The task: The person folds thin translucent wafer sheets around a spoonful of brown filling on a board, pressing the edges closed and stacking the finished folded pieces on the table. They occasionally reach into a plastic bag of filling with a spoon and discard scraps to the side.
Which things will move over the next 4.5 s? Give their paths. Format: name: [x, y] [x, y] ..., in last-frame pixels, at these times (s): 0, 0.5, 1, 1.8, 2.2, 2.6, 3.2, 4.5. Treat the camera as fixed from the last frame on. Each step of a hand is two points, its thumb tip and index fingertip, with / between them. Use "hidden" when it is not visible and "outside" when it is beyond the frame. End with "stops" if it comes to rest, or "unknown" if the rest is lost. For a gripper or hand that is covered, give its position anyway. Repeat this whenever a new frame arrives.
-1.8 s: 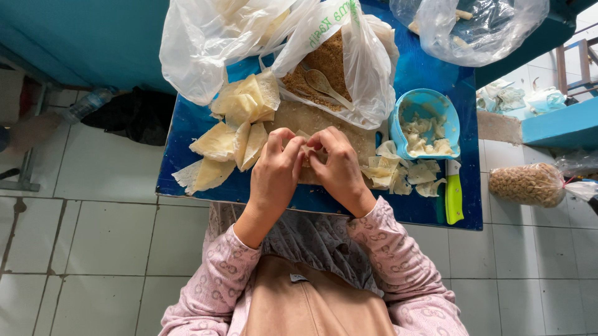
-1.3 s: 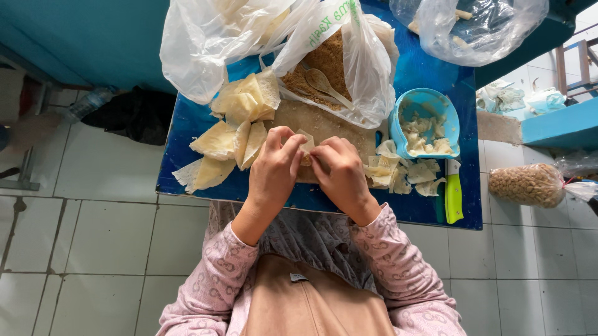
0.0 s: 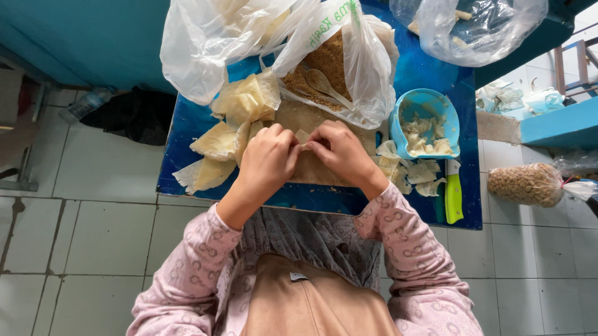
small rolled filled wafer: [303, 143] [302, 148] [304, 152] [305, 159] [302, 153] hidden hidden hidden
small stack of pale wafer sheets: [249, 136] [249, 136] [249, 136] [249, 136] [249, 136] [249, 136] [230, 156] [284, 123]
left hand: [298, 147]/[293, 146] [300, 152]/[293, 150] [287, 168]/[294, 140] [289, 174]/[295, 149] [259, 151]/[256, 120] [245, 152]/[241, 126] [213, 155]/[209, 135] [274, 99]/[275, 82]
right hand: [309, 146]/[310, 143] [308, 156]/[310, 149] [313, 161]/[310, 143] [317, 171]/[310, 151] [307, 158]/[305, 143] [466, 53]/[475, 56] [252, 153]/[248, 148] [309, 91]/[306, 80]

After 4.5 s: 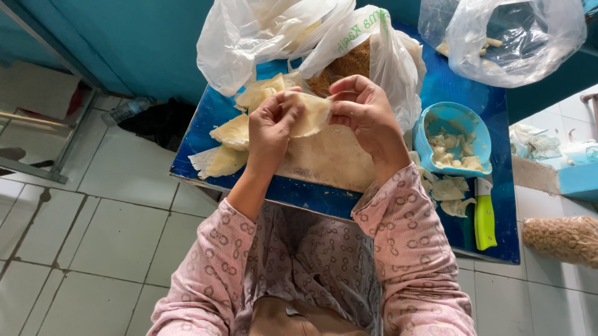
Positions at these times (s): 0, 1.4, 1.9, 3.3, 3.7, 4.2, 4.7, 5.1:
small stack of pale wafer sheets: [306, 114] [284, 113] [292, 117] [279, 126] [247, 142] [274, 112] [279, 115] [276, 117]
thin triangular wafer sheet: hidden [315, 130] [302, 140] stops
left hand: [299, 104]/[301, 90] [275, 97]/[284, 93] [293, 102]/[302, 99] [295, 116]/[299, 104] [237, 120]/[236, 107] [270, 115]/[281, 105] [281, 122]/[285, 107] [281, 119]/[291, 111]
right hand: [334, 100]/[332, 90] [333, 122]/[338, 118] [336, 108]/[341, 106] [346, 112]/[352, 121] [273, 136]/[261, 126] [285, 130]/[289, 121] [294, 119]/[297, 119] [302, 110]/[302, 109]

